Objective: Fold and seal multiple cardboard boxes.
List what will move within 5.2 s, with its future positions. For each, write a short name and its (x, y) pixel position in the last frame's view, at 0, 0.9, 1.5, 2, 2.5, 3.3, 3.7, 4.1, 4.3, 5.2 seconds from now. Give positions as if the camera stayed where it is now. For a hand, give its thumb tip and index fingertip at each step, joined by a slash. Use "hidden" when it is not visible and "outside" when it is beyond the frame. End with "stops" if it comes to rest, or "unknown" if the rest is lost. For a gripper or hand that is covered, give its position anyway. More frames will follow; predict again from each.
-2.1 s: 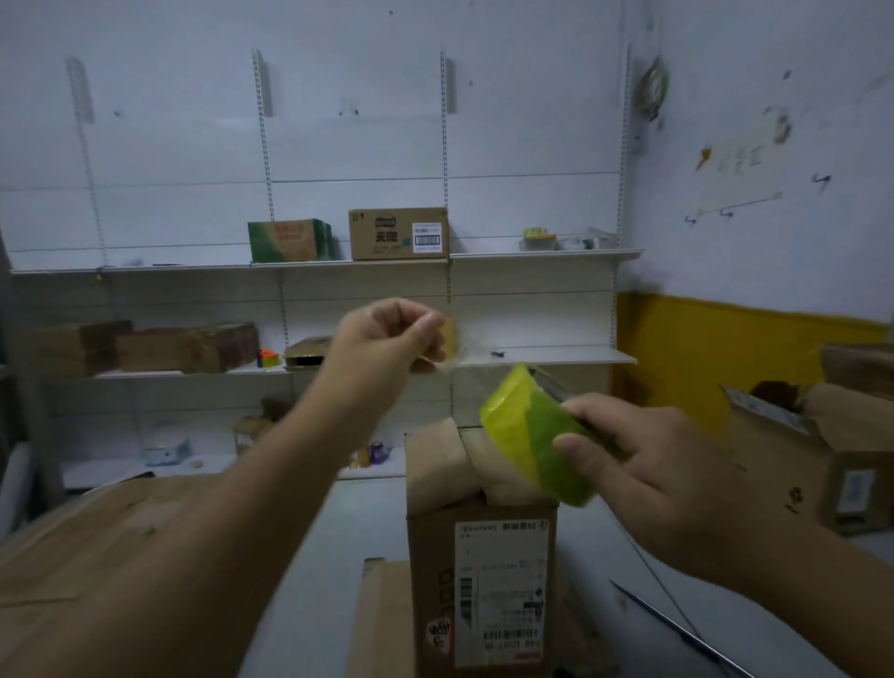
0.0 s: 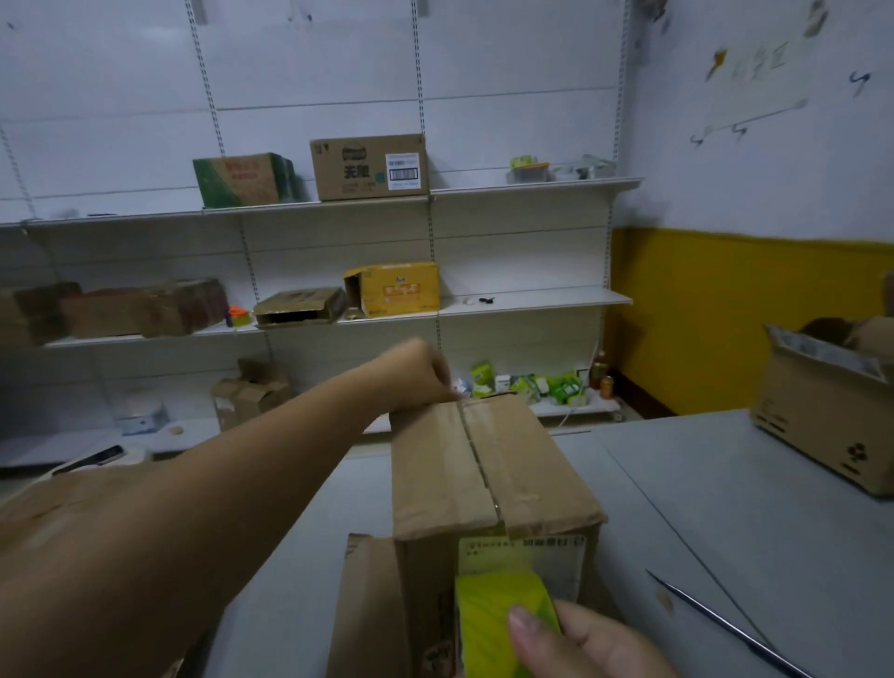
small cardboard box with white shipping label: hidden (499, 569) (487, 542) (487, 542) (487, 542) (486, 542) (490, 545) (495, 554) stops
slim metal utility knife: (732, 628) (732, 628) (700, 569) (539, 565) (516, 552) (478, 469) (477, 468) (486, 457) (533, 450) (577, 569)

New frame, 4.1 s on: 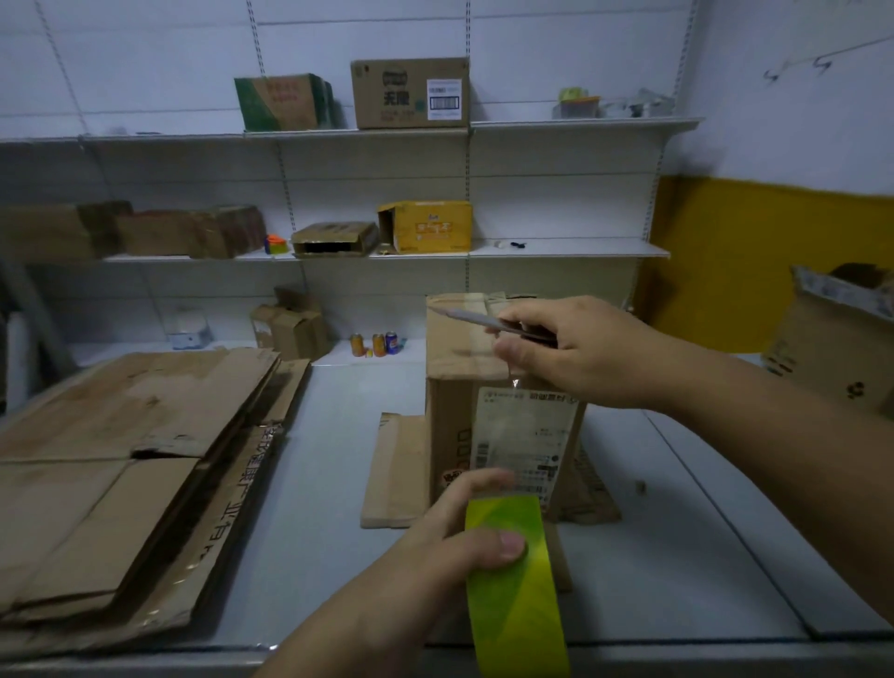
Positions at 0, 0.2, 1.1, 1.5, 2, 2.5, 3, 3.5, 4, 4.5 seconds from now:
yellow-green tape roll: (514, 587) (515, 588) (494, 571) (510, 570) (499, 569) (506, 576) (514, 585) (503, 575) stops
slim metal utility knife: (503, 326) (541, 308) (568, 431) (564, 431) (553, 425) (603, 455) (683, 486) (706, 496) stops
left hand: (522, 582)/(547, 504) (524, 560)/(537, 510) (510, 545)/(530, 500) (524, 535)/(538, 490) (515, 544)/(531, 495) (518, 537)/(533, 498) (530, 566)/(542, 505) (519, 573)/(534, 502) (516, 572)/(531, 508) (521, 568)/(532, 497)
right hand: (483, 340)/(477, 331) (563, 323)/(531, 329) (613, 456)/(558, 424) (613, 453)/(564, 428) (610, 454)/(572, 422) (622, 465)/(609, 470) (689, 489)/(674, 470) (479, 387)/(461, 329) (486, 420)/(457, 328) (475, 415)/(455, 328)

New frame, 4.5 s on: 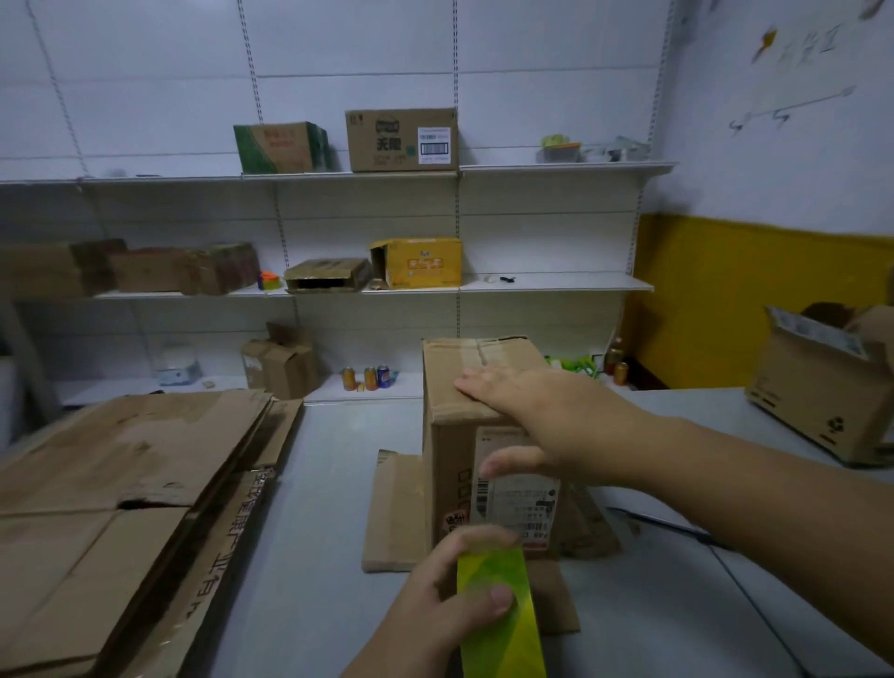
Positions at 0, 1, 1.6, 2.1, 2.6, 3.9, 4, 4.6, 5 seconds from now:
yellow-green tape roll: (499, 622) outside (678, 561) (736, 418) (698, 401) (647, 425) (646, 425) (622, 458) (618, 471)
small cardboard box with white shipping label: (494, 445) (494, 445) (494, 445) (494, 445) (494, 445) (494, 449) (494, 449) (457, 441) (475, 429)
left hand: (517, 620)/(527, 543) (496, 567)/(501, 529) (440, 460)/(450, 444) (395, 391)/(400, 382) (409, 397)/(416, 391) (533, 428)/(567, 351) (593, 416)/(605, 333) (537, 410)/(530, 396) (561, 429)/(556, 413)
right hand: (469, 460)/(448, 372) (520, 587)/(485, 599) (609, 551)/(562, 517) (757, 421)/(685, 408) (672, 345)/(661, 381) (645, 394)/(642, 432) (649, 395)/(645, 436) (644, 451)/(631, 492) (639, 472)/(626, 504)

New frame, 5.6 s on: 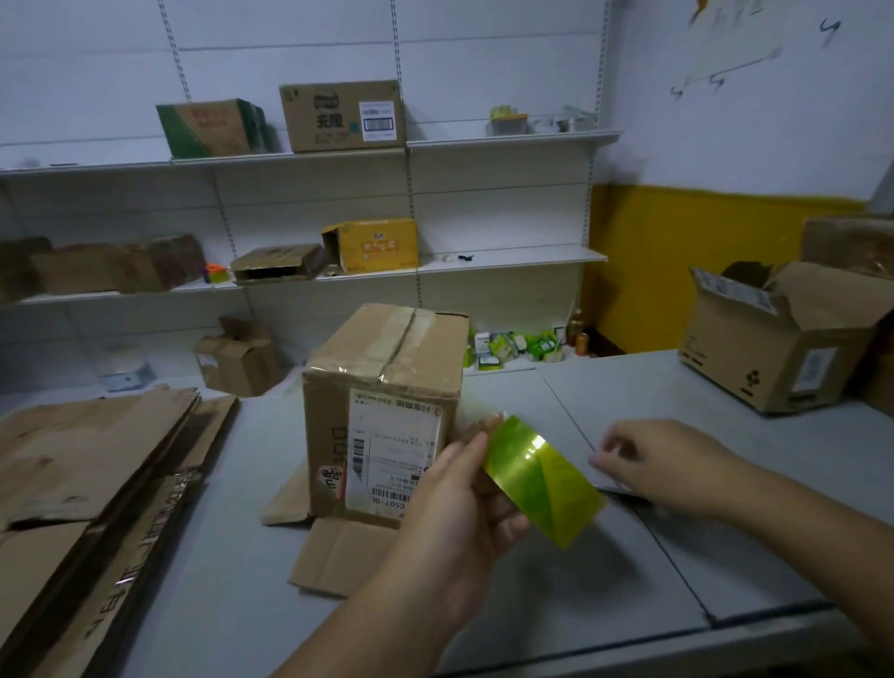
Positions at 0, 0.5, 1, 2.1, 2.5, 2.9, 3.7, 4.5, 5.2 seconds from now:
yellow-green tape roll: (542, 479) (526, 485) (525, 492) (503, 508) (499, 510) (503, 509) (487, 550) (222, 413) (267, 449)
small cardboard box with white shipping label: (384, 417) (384, 417) (384, 417) (384, 417) (384, 417) (384, 417) (384, 417) (387, 399) (363, 474)
slim metal utility knife: (629, 495) (597, 399) (511, 394) (494, 381) (503, 373) (476, 392) (515, 392) (449, 332) (520, 362)
left hand: (493, 432)/(513, 423) (484, 435)/(494, 439) (484, 436)/(500, 432) (471, 440)/(497, 432) (471, 439)/(495, 432) (472, 439)/(496, 428) (495, 472)/(503, 472) (226, 368)/(211, 336) (323, 463)/(275, 393)
right hand: (582, 455)/(601, 462) (610, 412)/(614, 421) (520, 391)/(505, 398) (503, 373)/(502, 385) (520, 361)/(519, 376) (485, 385)/(488, 386) (525, 382)/(543, 405) (438, 363)/(436, 309) (513, 363)/(453, 390)

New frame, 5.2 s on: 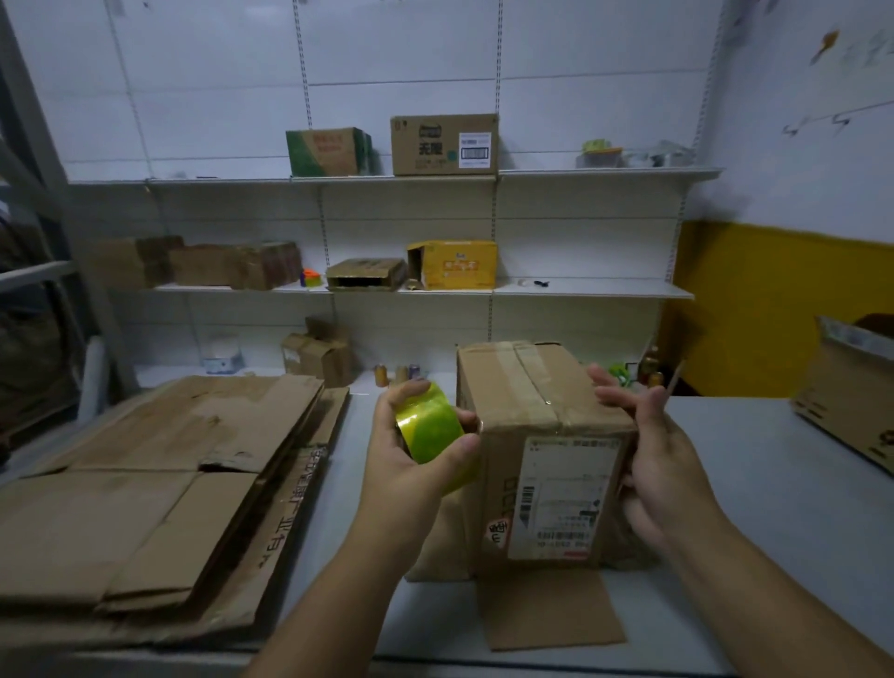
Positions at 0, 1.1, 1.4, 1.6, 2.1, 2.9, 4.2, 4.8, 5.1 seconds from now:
yellow-green tape roll: (432, 431) (418, 428) (416, 426) (412, 417) (423, 389) (404, 404) (532, 588) (584, 642) (607, 659)
small cardboard box with white shipping label: (542, 459) (535, 459) (534, 458) (526, 458) (550, 475) (550, 466) (539, 449) stops
slim metal utility knife: (672, 383) (678, 442) (675, 437) (678, 438) (587, 454) (582, 347) (700, 528) outside outside
left hand: (479, 450)/(438, 385) (451, 412)/(422, 388) (454, 411)/(424, 389) (455, 391)/(418, 379) (455, 361)/(435, 355) (496, 447)/(421, 351) (562, 536)/(553, 492) (568, 541)/(604, 515) (620, 557)/(626, 529)
right hand: (652, 384)/(586, 403) (619, 424)/(591, 382) (612, 417)/(584, 388) (605, 427)/(586, 395) (515, 478)/(515, 438) (578, 362)/(565, 368) (706, 518)/(706, 517) (589, 538)/(551, 481) (566, 528)/(522, 518)

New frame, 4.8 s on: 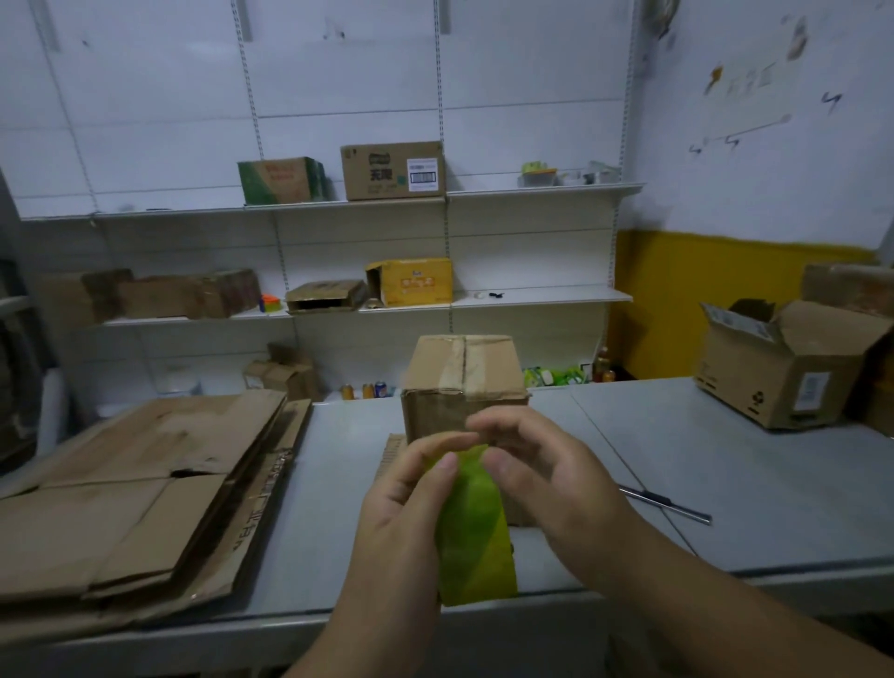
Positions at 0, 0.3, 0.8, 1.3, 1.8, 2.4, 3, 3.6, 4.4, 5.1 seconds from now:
yellow-green tape roll: (475, 526) (495, 540) (567, 562) (567, 555) (599, 488) (641, 394) (603, 406) (585, 400) (592, 401) (604, 429)
left hand: (463, 461)/(489, 442) (498, 466)/(503, 448) (461, 477)/(446, 451) (486, 461)/(488, 446) (435, 425)/(436, 431) (375, 371)/(379, 381) (385, 390)/(393, 396) (417, 379)/(427, 357) (462, 393)/(484, 336) (480, 400)/(498, 375)
right hand: (478, 457)/(458, 428) (467, 458)/(441, 461) (504, 460)/(472, 496) (487, 451)/(510, 501) (528, 452)/(529, 464) (659, 399)/(610, 386) (596, 396)/(564, 388) (571, 375)/(551, 388) (577, 376)/(559, 391) (612, 421)/(577, 425)

